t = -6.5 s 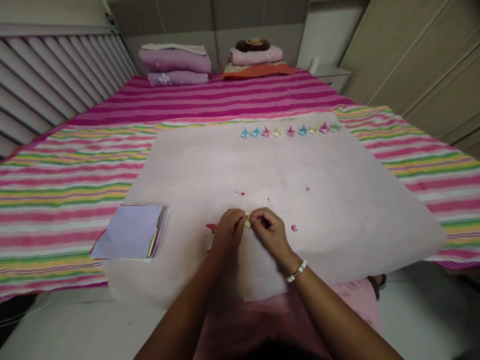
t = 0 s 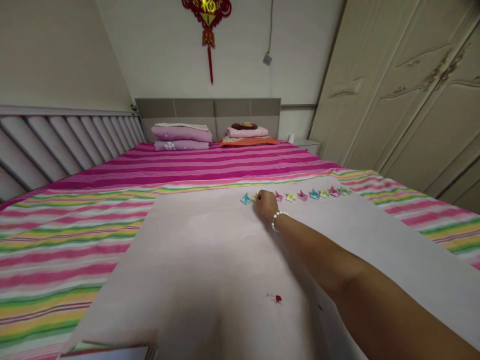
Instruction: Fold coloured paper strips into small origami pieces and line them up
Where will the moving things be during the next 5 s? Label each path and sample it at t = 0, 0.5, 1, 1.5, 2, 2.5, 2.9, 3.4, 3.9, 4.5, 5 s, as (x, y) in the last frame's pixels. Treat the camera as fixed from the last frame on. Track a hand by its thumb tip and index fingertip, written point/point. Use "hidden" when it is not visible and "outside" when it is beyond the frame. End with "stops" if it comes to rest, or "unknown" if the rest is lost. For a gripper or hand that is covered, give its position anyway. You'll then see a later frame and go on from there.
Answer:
lavender paper sheet: (105, 354) (105, 354) (105, 354) (115, 337) (111, 325) (109, 323) (98, 327) (59, 320) (264, 328) outside outside

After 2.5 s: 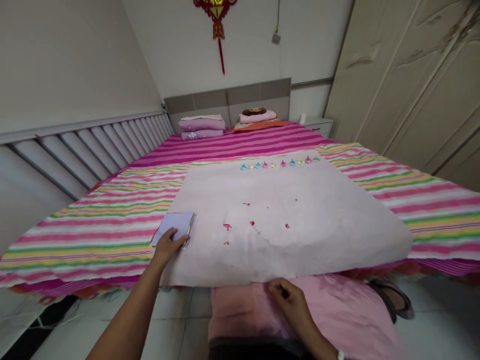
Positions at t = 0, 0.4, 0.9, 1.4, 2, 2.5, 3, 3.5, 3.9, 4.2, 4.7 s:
lavender paper sheet: (174, 227) (170, 227) (158, 215) (246, 224) (267, 252) (263, 257) (264, 244) (263, 251) (273, 255) (271, 252) (263, 239)
left hand: (187, 235)/(180, 231) (180, 234)/(178, 232) (157, 225)/(154, 225) (224, 232)/(226, 221) (243, 256)/(256, 243) (256, 263)/(253, 253) (261, 263)/(263, 252) (256, 260)/(258, 250) (246, 251)/(253, 245) (253, 277)/(260, 250) (265, 242)/(263, 239)
right hand: (269, 284)/(269, 292) (269, 287)/(269, 294) (268, 287)/(269, 295) (292, 246)/(285, 237) (291, 244)/(288, 240) (283, 256)/(287, 259) (288, 244)/(286, 241) (289, 252)/(279, 236) (295, 244)/(291, 242) (286, 243)/(282, 219) (280, 236)/(273, 221)

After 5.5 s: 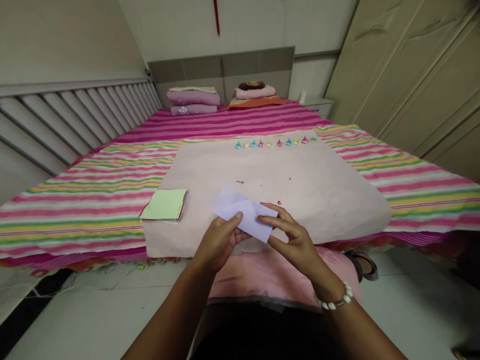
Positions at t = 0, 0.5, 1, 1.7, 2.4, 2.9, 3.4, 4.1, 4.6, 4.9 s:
lavender paper sheet: (245, 214) (244, 214) (253, 222) (263, 226) (263, 235) (261, 224) (262, 228) (265, 242) (266, 246) (268, 248)
left hand: (245, 211)/(250, 206) (251, 219)/(260, 216) (256, 227)/(250, 225) (256, 227)/(252, 218) (256, 227)/(253, 225) (253, 224)/(249, 220) (256, 229)/(253, 231) (253, 237)/(251, 244) (256, 241)/(252, 249) (258, 243)/(255, 249)
right hand: (268, 235)/(260, 219) (259, 221)/(264, 226) (261, 225)/(266, 228) (267, 220)/(267, 219) (275, 204)/(277, 210) (259, 222)/(264, 225) (261, 226)/(266, 230) (269, 223)/(264, 232) (268, 226)/(269, 234) (268, 224)/(268, 234)

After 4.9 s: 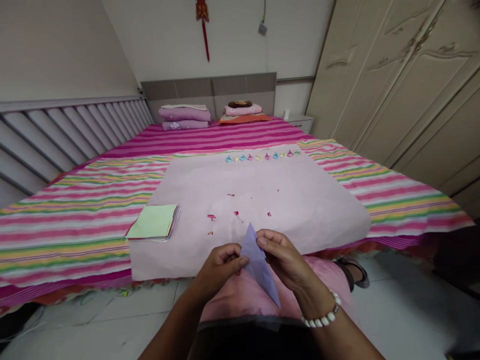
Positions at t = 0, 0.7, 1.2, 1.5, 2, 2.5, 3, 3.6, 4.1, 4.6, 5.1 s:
lavender paper sheet: (257, 262) (254, 253) (249, 246) (247, 249) (249, 248) (244, 249) (239, 248) (248, 244) (250, 251) (248, 234) (248, 236)
left hand: (248, 258)/(246, 264) (248, 253)/(244, 259) (253, 245)/(245, 232) (245, 249)/(242, 229) (248, 245)/(246, 242) (244, 245)/(241, 232) (242, 244)/(242, 230) (236, 250)/(243, 234) (248, 247)/(246, 238) (243, 239)/(241, 247) (246, 239)/(247, 236)
right hand: (256, 238)/(257, 248) (254, 249)/(249, 243) (250, 247)/(245, 247) (249, 247)/(239, 239) (256, 245)/(242, 234) (254, 245)/(241, 236) (252, 247)/(238, 239) (267, 228)/(258, 221) (250, 246)/(249, 219) (256, 232)/(260, 234) (252, 237)/(254, 242)

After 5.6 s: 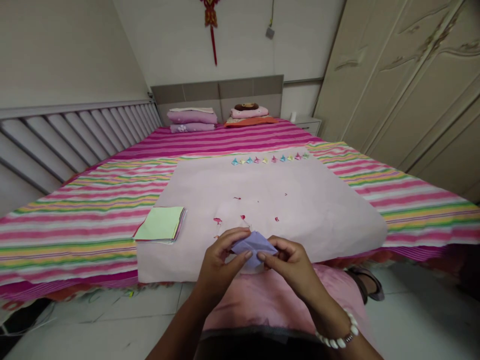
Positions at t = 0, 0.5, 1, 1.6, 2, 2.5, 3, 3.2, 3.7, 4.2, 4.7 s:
lavender paper sheet: (254, 248) (256, 254) (257, 252) (256, 249) (255, 246) (254, 246) (257, 250) (260, 251) (252, 254) (243, 263) (251, 255)
left hand: (249, 252)/(250, 235) (243, 260)/(247, 261) (245, 258)/(254, 253) (243, 255)/(253, 251) (252, 255)/(256, 255) (252, 248)/(247, 243) (244, 247)/(242, 258) (243, 245)/(241, 256) (255, 270)/(260, 260) (235, 253)/(233, 229) (252, 271)/(256, 255)
right hand: (258, 254)/(259, 253) (261, 257)/(261, 252) (263, 259)/(261, 254) (262, 250)/(262, 247) (256, 249)/(259, 251) (252, 249)/(254, 252) (254, 252)/(257, 256) (257, 251)/(260, 254) (250, 262)/(252, 264) (243, 268)/(243, 269) (249, 262)/(248, 260)

